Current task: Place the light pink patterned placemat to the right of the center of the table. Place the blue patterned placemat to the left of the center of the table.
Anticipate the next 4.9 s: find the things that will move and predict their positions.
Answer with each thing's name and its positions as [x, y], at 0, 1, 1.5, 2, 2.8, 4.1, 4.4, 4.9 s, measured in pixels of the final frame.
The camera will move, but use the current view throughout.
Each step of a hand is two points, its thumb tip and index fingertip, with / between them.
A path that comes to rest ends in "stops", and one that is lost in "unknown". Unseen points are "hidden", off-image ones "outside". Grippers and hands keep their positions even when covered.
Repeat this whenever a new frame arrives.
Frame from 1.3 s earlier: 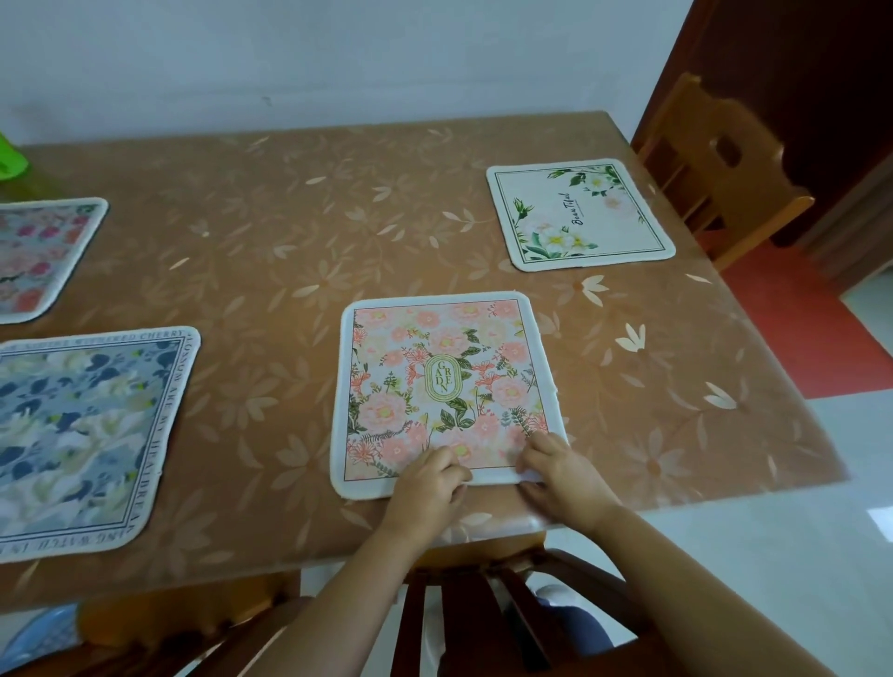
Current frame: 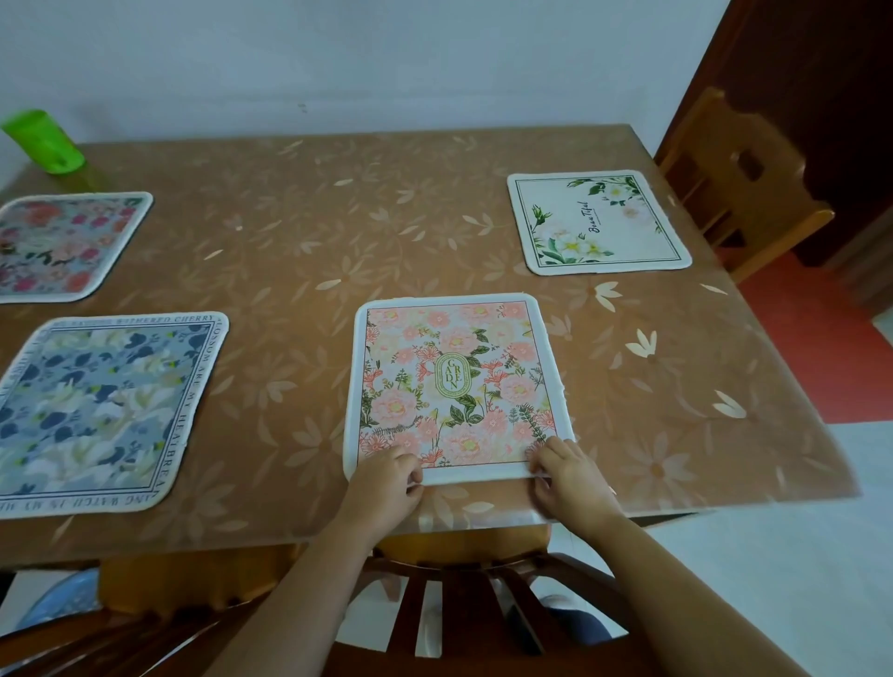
left hand: [420, 477]/[421, 473] [435, 454]/[414, 409] [439, 363]/[431, 332] [426, 331]/[410, 300] [426, 427]/[411, 391] [408, 622]/[376, 566] outside outside
right hand: [541, 477]/[536, 470] [512, 467]/[513, 438] [457, 362]/[455, 319] [472, 334]/[484, 301] [479, 438]/[495, 395] [480, 597]/[480, 525] outside/[275, 666] outside

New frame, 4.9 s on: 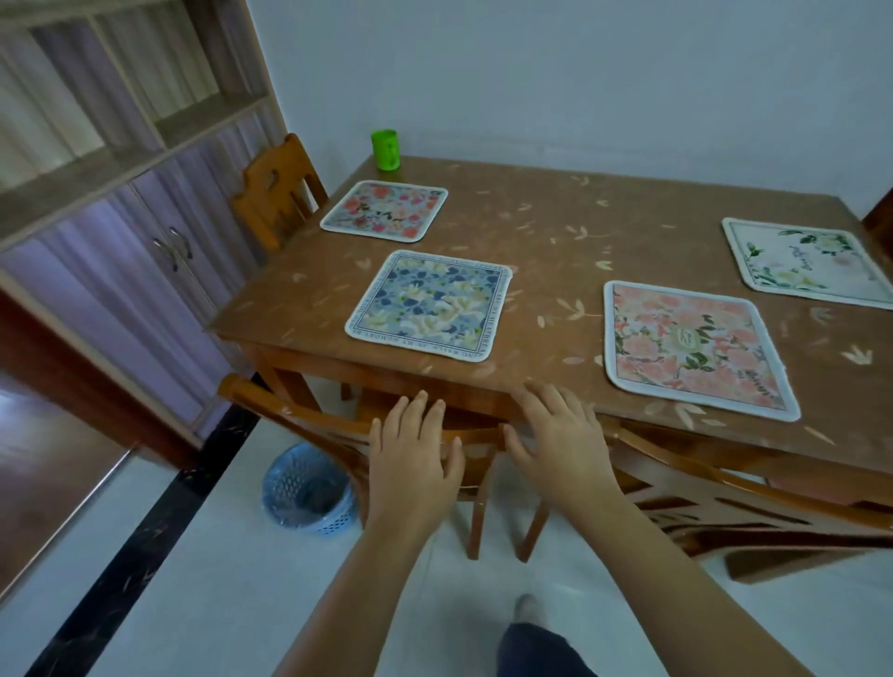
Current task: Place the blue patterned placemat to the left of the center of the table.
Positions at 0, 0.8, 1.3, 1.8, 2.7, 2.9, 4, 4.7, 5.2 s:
blue floral placemat: [431, 302] [431, 302] [431, 302] [435, 306] [453, 305] stops
left hand: [455, 431]/[439, 394] [425, 321]/[421, 303] [405, 361]/[410, 344] [402, 353]/[404, 346] [426, 353]/[424, 349] [424, 354]/[423, 349] [438, 347]/[432, 324] [456, 290]/[458, 272] [451, 289]/[448, 270]
right hand: [506, 421]/[511, 383] [458, 325]/[469, 305] [441, 349]/[446, 335] [450, 359]/[452, 353] [476, 358]/[477, 358] [475, 355]/[477, 355] [447, 347]/[467, 323] [457, 279]/[473, 264] [465, 285]/[488, 272]

